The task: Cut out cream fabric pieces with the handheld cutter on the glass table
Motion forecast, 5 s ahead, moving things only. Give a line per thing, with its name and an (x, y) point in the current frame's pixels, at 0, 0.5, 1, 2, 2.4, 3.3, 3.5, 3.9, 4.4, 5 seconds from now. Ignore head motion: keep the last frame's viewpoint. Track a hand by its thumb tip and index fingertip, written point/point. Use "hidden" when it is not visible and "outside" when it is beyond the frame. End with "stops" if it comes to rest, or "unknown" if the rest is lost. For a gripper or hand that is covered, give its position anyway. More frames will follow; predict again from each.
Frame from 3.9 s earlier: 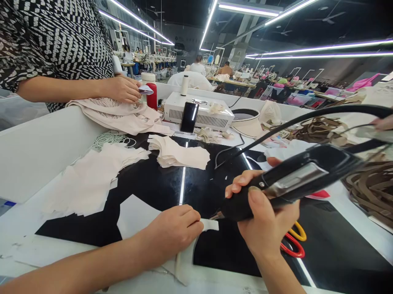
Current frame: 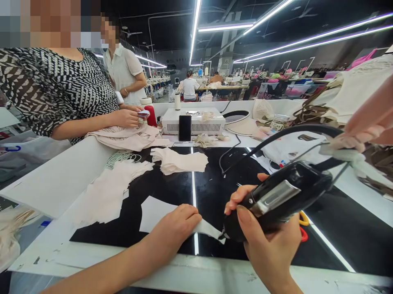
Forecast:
black handheld electric cutter: (276, 198) (268, 200) (262, 202) (280, 174) (264, 176) (252, 172) (252, 170) (255, 184) (251, 184) (242, 172)

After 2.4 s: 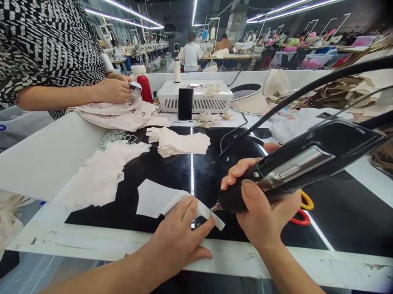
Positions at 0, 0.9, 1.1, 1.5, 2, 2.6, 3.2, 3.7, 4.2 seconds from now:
black handheld electric cutter: (295, 166) (279, 159) (277, 157) (283, 175) (278, 176) (265, 160) (267, 162) (258, 155) (347, 194)
cream fabric piece: (175, 202) (175, 202) (175, 202) (175, 203) (177, 205) (178, 204) (178, 204) (184, 210) (185, 211)
left hand: (209, 264)/(212, 218) (212, 264)/(213, 219) (213, 264)/(214, 219) (208, 253)/(208, 218) (204, 257)/(205, 223) (205, 260)/(206, 223) (205, 259)/(206, 223) (169, 217)/(188, 215) (186, 222)/(189, 223)
right hand: (241, 175)/(264, 147) (228, 168)/(250, 149) (226, 166)/(247, 148) (231, 183)/(261, 153) (232, 180)/(260, 150) (218, 170)/(245, 143) (219, 171)/(246, 147) (218, 166)/(239, 147) (270, 201)/(299, 164)

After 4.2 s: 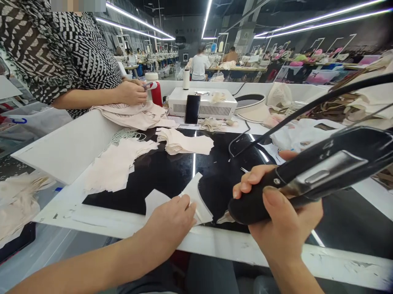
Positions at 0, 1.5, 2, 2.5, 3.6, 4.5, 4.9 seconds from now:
black handheld electric cutter: (313, 173) hidden hidden (275, 180) (289, 174) (266, 159) (258, 156)
cream fabric piece: (187, 204) hidden hidden (180, 197) (184, 203) stops

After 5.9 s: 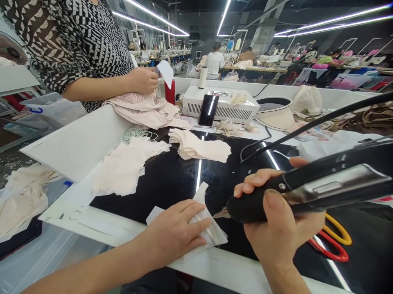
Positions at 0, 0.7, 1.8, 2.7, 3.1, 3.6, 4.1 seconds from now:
black handheld electric cutter: (319, 185) (289, 170) (296, 175) (301, 178) (291, 171) (274, 163) (263, 158)
cream fabric piece: (200, 212) (200, 214) (191, 235) (192, 238) (193, 237) stops
left hand: (208, 240)/(210, 222) (208, 244)/(211, 222) (183, 200)/(203, 208) (193, 222)/(199, 214) (193, 224)/(200, 216) stops
right hand: (259, 182)/(291, 161) (239, 172)/(270, 151) (240, 181)/(270, 158) (240, 182)/(269, 161) (236, 173)/(264, 153) (228, 167)/(256, 149) (222, 161)/(246, 145)

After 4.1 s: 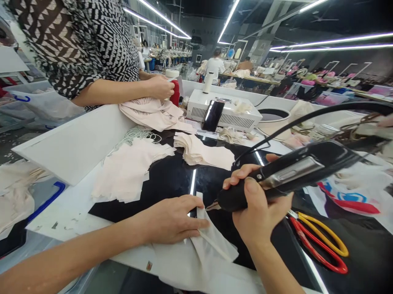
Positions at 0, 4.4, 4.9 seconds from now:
black handheld electric cutter: (287, 175) (366, 188) (366, 188)
cream fabric piece: (201, 247) (209, 257) (222, 243)
red and yellow scissors: (310, 235) hidden outside
left hand: (200, 234)/(208, 225) (233, 284)/(232, 276) (237, 238)/(226, 233)

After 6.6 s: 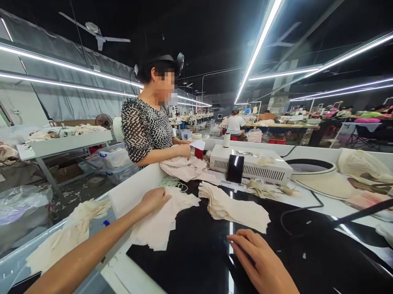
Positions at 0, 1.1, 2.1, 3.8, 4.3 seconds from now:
cream fabric piece: hidden (210, 285) (232, 277) (224, 293) outside
left hand: (172, 195)/(168, 192) (217, 248)/(210, 237) (217, 268)/(216, 262) outside outside
right hand: (233, 243)/(227, 240) outside (253, 263)/(249, 268) unknown

